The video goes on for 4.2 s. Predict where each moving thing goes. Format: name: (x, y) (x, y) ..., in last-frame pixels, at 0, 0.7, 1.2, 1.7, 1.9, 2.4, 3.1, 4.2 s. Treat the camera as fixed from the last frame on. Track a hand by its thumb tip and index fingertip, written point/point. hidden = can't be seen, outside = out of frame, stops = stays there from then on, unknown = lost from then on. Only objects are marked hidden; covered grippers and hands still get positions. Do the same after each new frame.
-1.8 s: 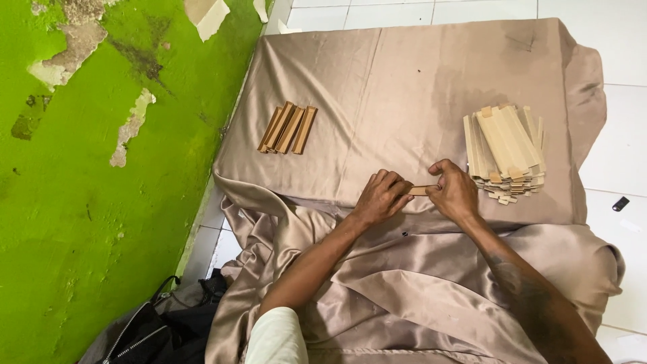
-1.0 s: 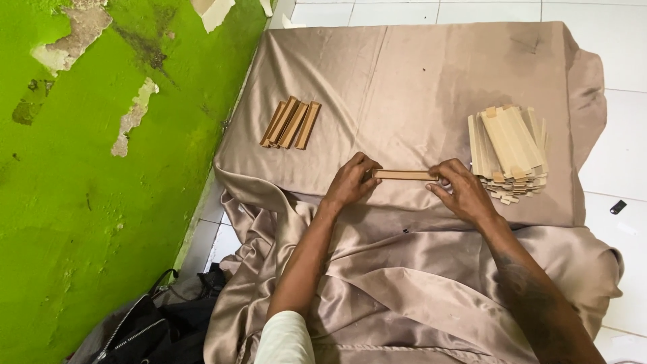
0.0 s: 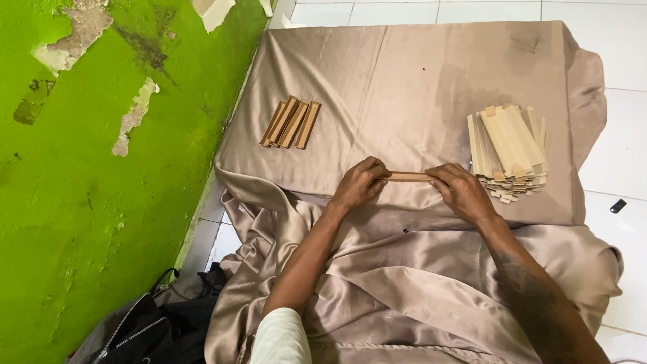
folded brown cardboard tray: (407, 177) (408, 181) (407, 183) (406, 182) (392, 168) (290, 124) stops
tan die-cut cardboard blank: (514, 140) (514, 140) (514, 140) (514, 140) (514, 140) (514, 140) (512, 137) (407, 171)
left hand: (384, 182)/(388, 175) (389, 185)/(391, 175) (394, 190)/(395, 178) (378, 186)/(376, 179) (364, 176)/(366, 171) (279, 138)/(270, 132) (353, 160)/(355, 156) (377, 180)/(386, 172)
right hand: (431, 183)/(428, 174) (420, 189)/(420, 172) (414, 196)/(415, 176) (423, 189)/(426, 179) (422, 192)/(431, 162) (422, 192)/(428, 166) (468, 166)/(477, 157) (419, 192)/(420, 183)

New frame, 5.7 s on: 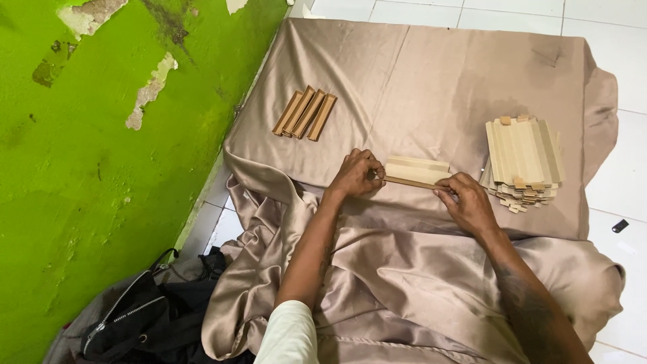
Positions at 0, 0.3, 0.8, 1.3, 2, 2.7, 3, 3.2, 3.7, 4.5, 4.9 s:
left hand: (382, 185)/(379, 176) (382, 182)/(378, 173) (388, 174)/(384, 170) (386, 173)/(383, 168) (396, 173)/(389, 166) (395, 179)/(390, 174) (403, 177)/(397, 170) (405, 181)/(403, 173) (406, 181)/(402, 178) (400, 178)/(403, 177) (401, 186)/(396, 184)
right hand: (435, 193)/(439, 184) (441, 193)/(441, 184) (445, 187)/(448, 175) (449, 183)/(447, 176) (442, 186)/(442, 180) (442, 186)/(445, 182) (441, 182)/(445, 180) (436, 188)/(436, 181) (434, 185)/(435, 184) (437, 192)/(424, 179) (436, 191)/(433, 176)

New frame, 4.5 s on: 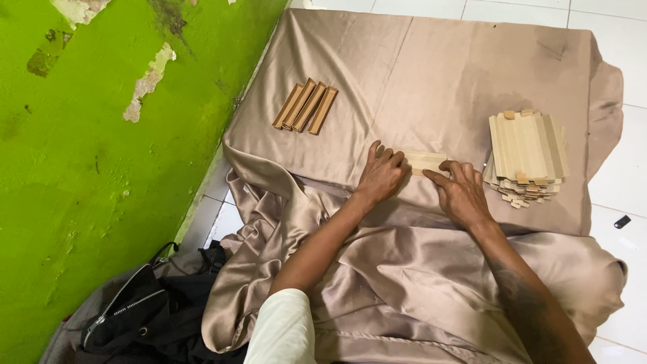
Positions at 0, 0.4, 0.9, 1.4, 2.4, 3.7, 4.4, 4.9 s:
left hand: (401, 171)/(404, 170) (402, 179)/(397, 178) (416, 182)/(400, 158) (401, 177)/(411, 160) (406, 172)/(408, 159) (403, 168)/(401, 165) (405, 168)/(404, 161) (402, 183)/(409, 161)
right hand: (438, 186)/(426, 172) (437, 185)/(434, 170) (412, 215)/(412, 192) (435, 191)/(432, 171) (441, 183)/(440, 170) (439, 175)/(444, 172) (436, 189)/(433, 170) (418, 201)/(407, 179)

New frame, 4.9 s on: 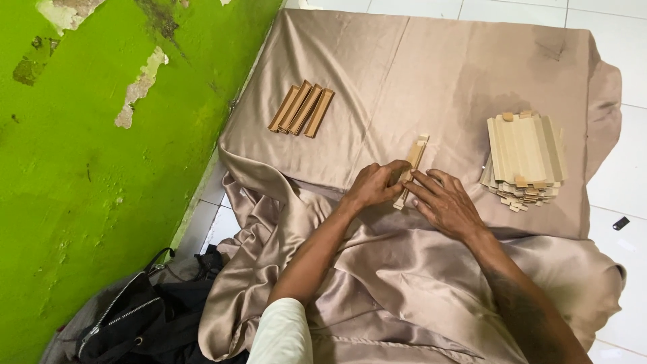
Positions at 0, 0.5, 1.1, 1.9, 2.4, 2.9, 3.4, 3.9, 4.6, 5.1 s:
left hand: (400, 187)/(407, 164) (400, 191)/(416, 172) (400, 206)/(410, 176) (405, 204)/(401, 180) (406, 206)/(403, 178) (415, 192)/(406, 163) (406, 175)/(400, 155) (400, 188)/(395, 136) (413, 181)/(404, 152) (412, 176)/(402, 155)
right hand: (416, 205)/(406, 182) (412, 208)/(418, 184) (425, 203)/(422, 185) (426, 208)/(429, 165) (425, 205)/(431, 145) (425, 202)/(427, 154) (414, 202)/(414, 187) (408, 201)/(410, 194) (425, 192)/(431, 185) (429, 197)/(426, 182)

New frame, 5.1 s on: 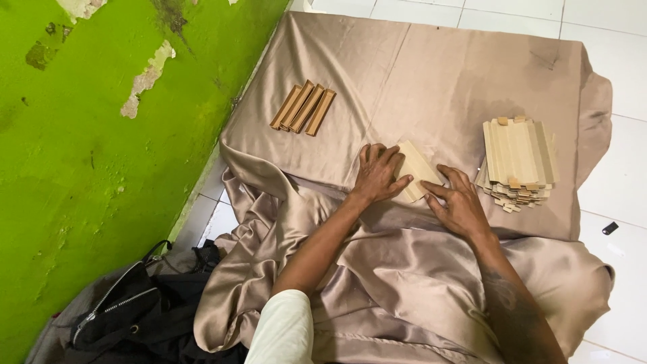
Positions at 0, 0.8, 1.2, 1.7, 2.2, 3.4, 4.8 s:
left hand: (411, 177)/(401, 156) (374, 159)/(379, 154) (378, 180)/(385, 169) (390, 176)/(382, 175) (389, 178)/(392, 164) (394, 173)/(394, 171) (403, 178)/(397, 174)
right hand: (427, 197)/(424, 183) (444, 185)/(443, 178) (450, 193)/(442, 182) (445, 187)/(446, 185) (441, 186)/(441, 181) (441, 183)/(442, 181) (432, 188)/(434, 184)

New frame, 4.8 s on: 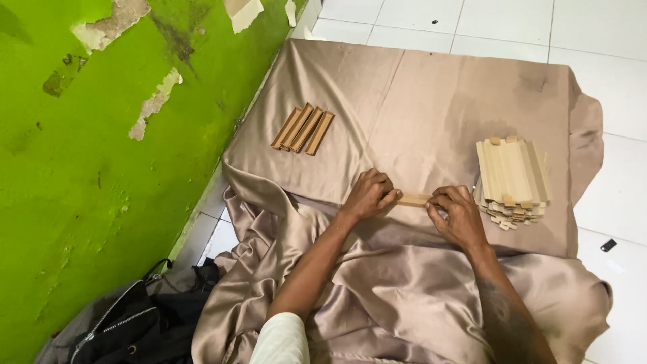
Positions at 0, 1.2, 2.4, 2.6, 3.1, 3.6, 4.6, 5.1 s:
left hand: (400, 193)/(394, 190) (393, 195)/(396, 189) (405, 199)/(403, 194) (408, 201)/(406, 196) (412, 204)/(412, 198) (417, 208)/(420, 202) (420, 214)/(423, 204) (416, 226)/(422, 206)
right hand: (429, 203)/(430, 199) (426, 211)/(426, 202) (426, 206)/(428, 205) (432, 207)/(432, 201) (431, 204)/(435, 193) (434, 202)/(434, 195) (425, 209)/(433, 196) (433, 204)/(445, 190)

